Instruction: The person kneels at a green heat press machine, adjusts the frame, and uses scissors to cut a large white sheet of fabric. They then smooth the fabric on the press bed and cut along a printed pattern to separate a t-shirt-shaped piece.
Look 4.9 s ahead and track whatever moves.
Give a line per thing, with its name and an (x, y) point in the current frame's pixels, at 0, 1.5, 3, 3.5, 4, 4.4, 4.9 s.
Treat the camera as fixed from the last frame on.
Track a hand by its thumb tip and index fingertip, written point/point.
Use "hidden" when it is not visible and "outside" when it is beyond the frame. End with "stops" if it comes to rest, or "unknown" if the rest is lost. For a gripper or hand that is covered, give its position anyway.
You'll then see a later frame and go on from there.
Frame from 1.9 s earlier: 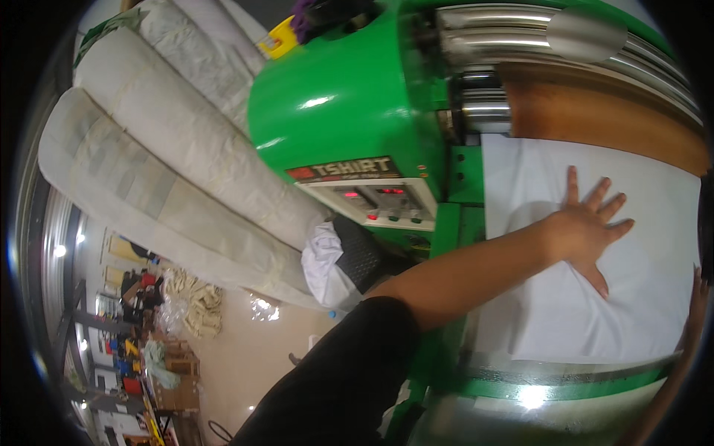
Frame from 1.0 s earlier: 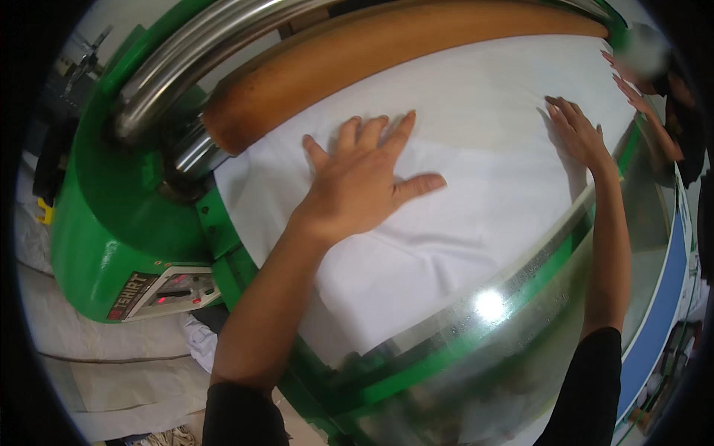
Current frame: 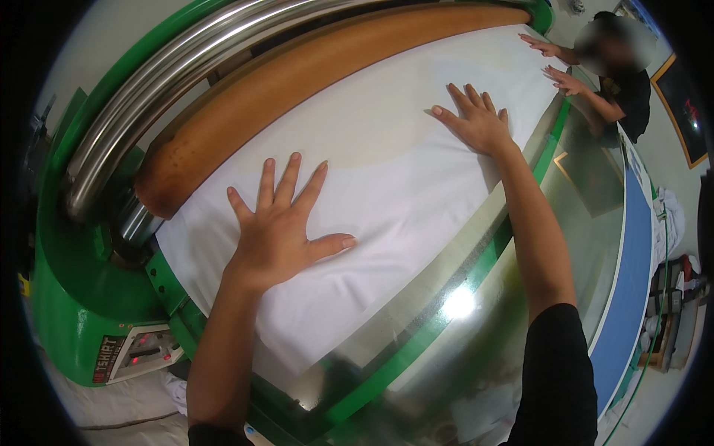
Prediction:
white fabric sheet: hidden hidden (354, 177) (349, 173) (345, 171) (346, 167) (348, 163)

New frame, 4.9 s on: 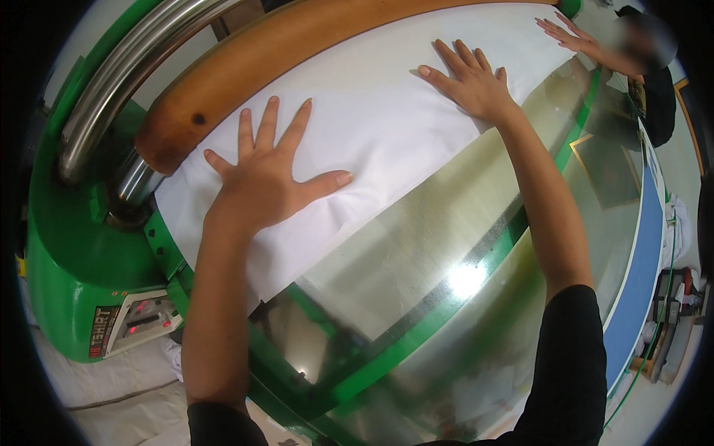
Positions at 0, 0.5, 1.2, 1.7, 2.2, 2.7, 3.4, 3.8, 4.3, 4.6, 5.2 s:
white fabric sheet: (368, 117) (373, 117) (369, 113) (366, 109) (367, 105) (367, 104) (376, 87) (392, 72) (400, 57) (405, 55) (394, 60)
left hand: (343, 185)/(300, 111) (340, 195)/(324, 113) unknown

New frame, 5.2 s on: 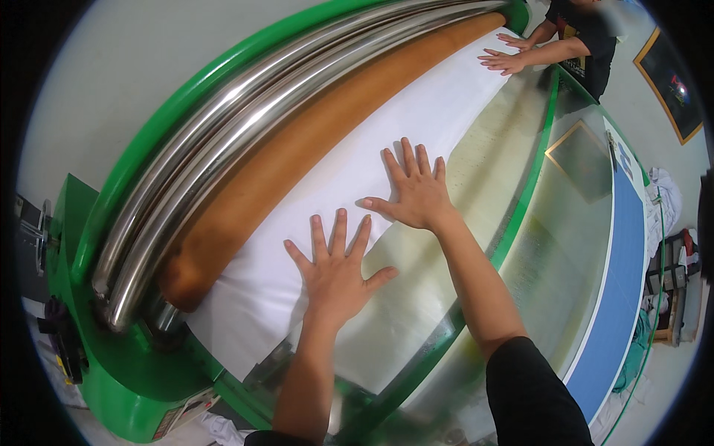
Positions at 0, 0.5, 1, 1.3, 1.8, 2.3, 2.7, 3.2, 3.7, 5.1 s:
right hand: (364, 205)/(392, 150) (366, 205)/(393, 151) (364, 204)/(392, 151) (363, 203)/(390, 150) (365, 189)/(397, 151) (362, 187)/(393, 150) (360, 185)/(391, 148) (360, 182)/(394, 147) (355, 181)/(392, 147) (353, 178)/(386, 142)

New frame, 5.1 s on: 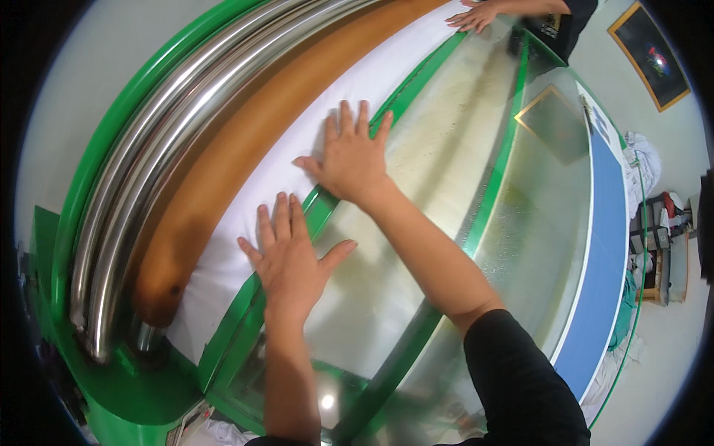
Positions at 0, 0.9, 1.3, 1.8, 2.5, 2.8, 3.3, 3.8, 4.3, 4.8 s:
white fabric sheet: (292, 156) (298, 153) (285, 159) (268, 184) (309, 115) (365, 85) stops
white-handled scissors: hidden hidden hidden hidden (529, 403) (529, 403) (513, 400) (503, 400) (506, 403) outside
blue printed pattern sheet: (608, 229) (608, 229) (608, 229) (608, 229) (608, 229) (608, 229) (608, 229) (610, 330) (621, 336) (612, 333)
left hand: (349, 246)/(289, 200) (342, 250)/(286, 205) (347, 247)/(285, 202) (356, 228)/(282, 190) (327, 235)/(275, 190) (349, 234)/(328, 165) (452, 417)/(446, 390) (457, 403)/(447, 401) (458, 415)/(450, 415) (439, 401)/(432, 397)
right hand: (300, 159)/(334, 116) (301, 164)/(329, 134) (298, 158)/(323, 125) (296, 170)/(315, 128) (304, 202)/(317, 160) (429, 338)/(440, 315) (488, 398)/(501, 390) (471, 401)/(486, 385) (479, 409)/(488, 381) outside/(492, 441)

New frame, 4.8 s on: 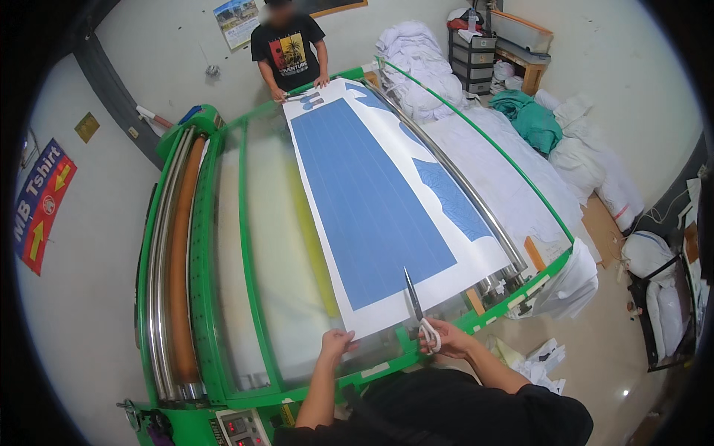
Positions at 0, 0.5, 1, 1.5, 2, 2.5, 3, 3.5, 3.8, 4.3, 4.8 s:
white-handled scissors: (421, 313) (432, 339) (435, 349) (434, 348) (412, 343) (386, 357) (371, 353) (368, 355) (368, 355) (360, 339) (353, 320)
blue printed pattern sheet: (366, 187) (358, 193) (353, 199) (347, 206) (337, 210) (322, 215) (317, 214) (315, 219) (314, 223) (312, 225) (303, 222)
left hand: (353, 332)/(348, 334) (350, 332)/(341, 326) (320, 341)/(311, 337) (296, 347)/(287, 344) (275, 353)/(265, 350) (275, 351)/(259, 343) (351, 339)/(352, 333) (357, 339)/(357, 335) stops
right hand: (428, 343)/(420, 321) (446, 357)/(437, 346) (444, 366)/(443, 349) (440, 365)/(439, 348) (416, 362)/(416, 343) (389, 374)/(391, 355) (376, 372)/(377, 353) (372, 375)/(378, 355) (373, 374)/(380, 356) (364, 357)/(371, 339) (358, 337)/(368, 322)

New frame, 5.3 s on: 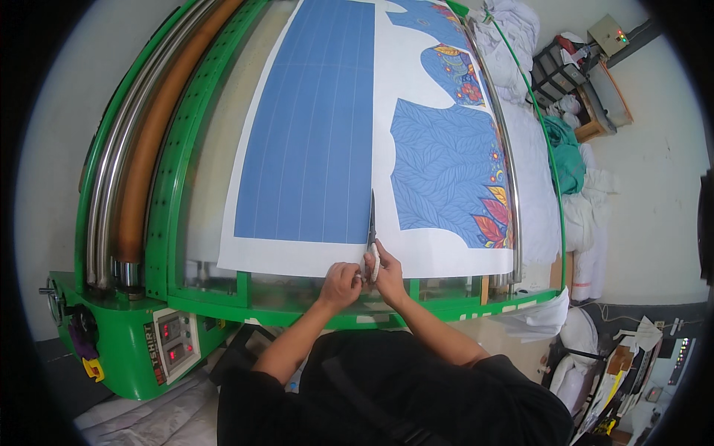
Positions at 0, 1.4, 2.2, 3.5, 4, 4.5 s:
white-handled scissors: (371, 235) (374, 163) (375, 116) (376, 54) (377, 41) (430, 184)
blue printed pattern sheet: (373, 107) (369, 90) (367, 84) (365, 77) (364, 80) (374, 81)
left hand: (356, 278)/(357, 270) (374, 291)/(373, 273) (373, 297)/(373, 279) (367, 328)/(370, 309) (360, 338)/(368, 319) (365, 301)/(365, 282)
right hand: (365, 254)/(374, 240) (367, 175)/(374, 171) (369, 118)/(375, 120) (371, 50)/(370, 61) (370, 36)/(370, 45) (430, 205)/(432, 193)

